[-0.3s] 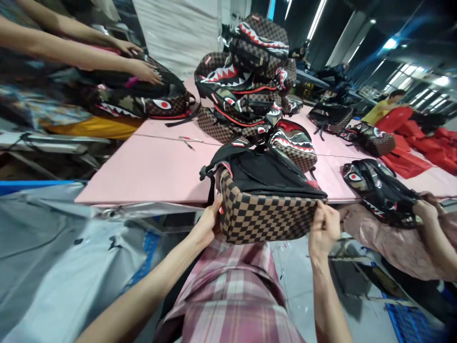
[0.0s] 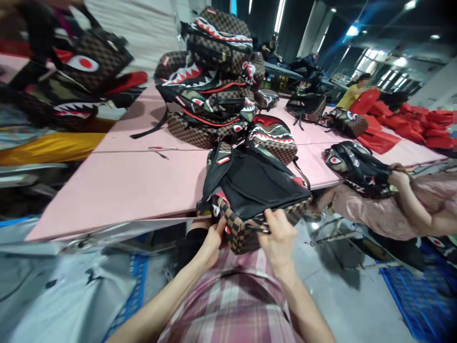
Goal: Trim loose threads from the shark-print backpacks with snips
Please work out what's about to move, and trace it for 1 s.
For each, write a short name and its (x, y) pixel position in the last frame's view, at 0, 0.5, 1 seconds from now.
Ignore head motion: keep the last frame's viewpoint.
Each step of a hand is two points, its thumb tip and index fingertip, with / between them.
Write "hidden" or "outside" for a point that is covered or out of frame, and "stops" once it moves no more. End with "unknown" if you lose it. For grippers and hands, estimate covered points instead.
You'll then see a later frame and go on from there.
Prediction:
shark-print checkered backpack: (256, 195) (241, 193) hidden
small black thread snips: (263, 228) (229, 242) hidden
left hand: (227, 214)/(229, 225) (220, 219)/(211, 215) unknown
right hand: (263, 217)/(263, 209) (232, 242)/(227, 240) unknown

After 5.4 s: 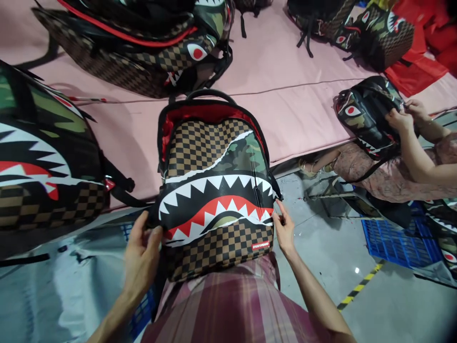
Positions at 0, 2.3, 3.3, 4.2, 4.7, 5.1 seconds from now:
shark-print checkered backpack: (216, 191) (201, 192) (212, 197) (196, 203) (200, 204) (202, 200)
small black thread snips: (281, 218) hidden hidden hidden (274, 204) (269, 206)

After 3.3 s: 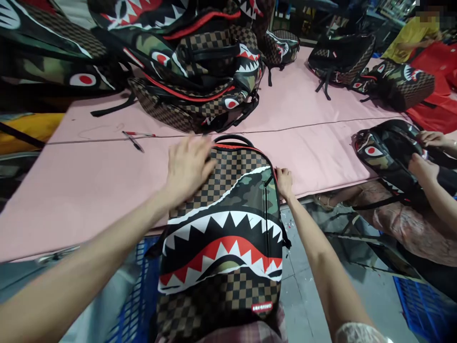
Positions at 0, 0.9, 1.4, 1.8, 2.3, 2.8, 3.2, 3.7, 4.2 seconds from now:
shark-print checkered backpack: (223, 238) (208, 250) (210, 250) (213, 245) (215, 248) (214, 249) (209, 251) (209, 260) (216, 256)
small black thread snips: hidden hidden (286, 259) (280, 259) (282, 272) (236, 197) (246, 206) (254, 246) (259, 217)
left hand: (219, 167)/(217, 154) outside/(174, 329) outside/(214, 323) (163, 291)/(178, 274) (224, 220)/(216, 226) (212, 235)/(210, 239) (197, 220)/(201, 206) (174, 272)/(194, 258) (194, 235)/(210, 227)

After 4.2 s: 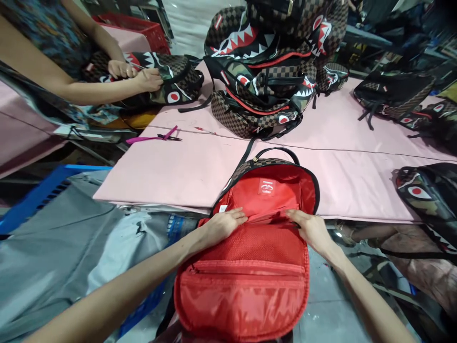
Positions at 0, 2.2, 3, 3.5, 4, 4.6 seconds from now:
shark-print checkered backpack: (250, 248) (253, 270) (251, 264) (261, 243) (262, 246) (257, 241)
small black thread snips: (294, 224) hidden (260, 277) (329, 232) (297, 257) (251, 293)
right hand: (302, 221)/(285, 213) (288, 259)/(291, 218) (246, 280)/(257, 265) (323, 228)/(320, 233) (263, 279)/(246, 274) (257, 292)/(235, 284)

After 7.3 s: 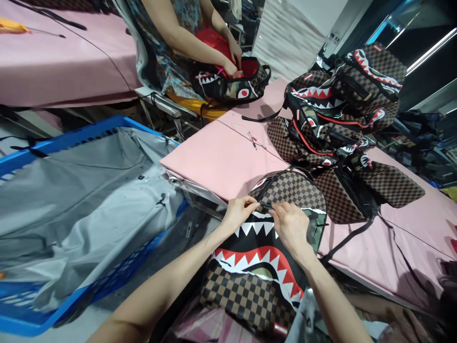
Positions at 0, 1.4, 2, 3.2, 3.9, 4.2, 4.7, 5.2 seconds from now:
shark-print checkered backpack: (264, 252) (260, 252) (263, 260) (322, 292) (315, 276) (325, 284) (323, 288) (318, 279)
small black thread snips: (267, 208) hidden (301, 252) outside outside (373, 324) outside (362, 323)
left hand: (257, 203)/(257, 207) (251, 200)/(251, 204) (250, 228)/(241, 229) (314, 339)/(309, 314) (290, 325)/(289, 334) (332, 325)/(320, 316) (341, 320)/(326, 329) (330, 303)/(324, 316)
right hand: (272, 209)/(272, 206) (261, 201)/(260, 205) (289, 248)/(281, 245) outside outside/(321, 342) (346, 309)/(340, 313) (365, 334)/(347, 338) (364, 326)/(359, 317)

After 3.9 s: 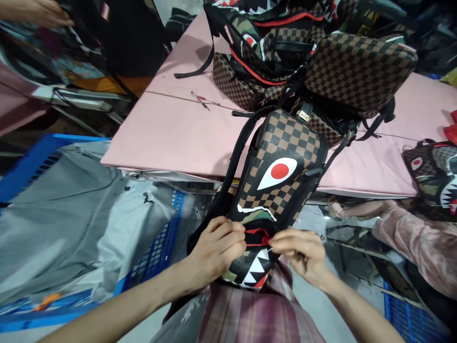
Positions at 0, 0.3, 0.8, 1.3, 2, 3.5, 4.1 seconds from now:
shark-print checkered backpack: (266, 200) (274, 203) (272, 206) (275, 202) (274, 201) (275, 202) (272, 208)
small black thread snips: (300, 255) (317, 218) (318, 236) (317, 221) (309, 215) (307, 217) (300, 249)
left hand: (241, 245)/(247, 251) (282, 232)/(275, 229) (294, 225)/(281, 236) (284, 216)/(282, 228) (285, 220)/(284, 232) (286, 218)/(284, 230) (259, 239)/(266, 223)
right hand: (284, 247)/(272, 248) (292, 215)/(288, 220) (305, 227)/(286, 236) (318, 223)/(315, 217) (314, 209)/(313, 215) (312, 212)/(314, 216) (295, 237)/(288, 239)

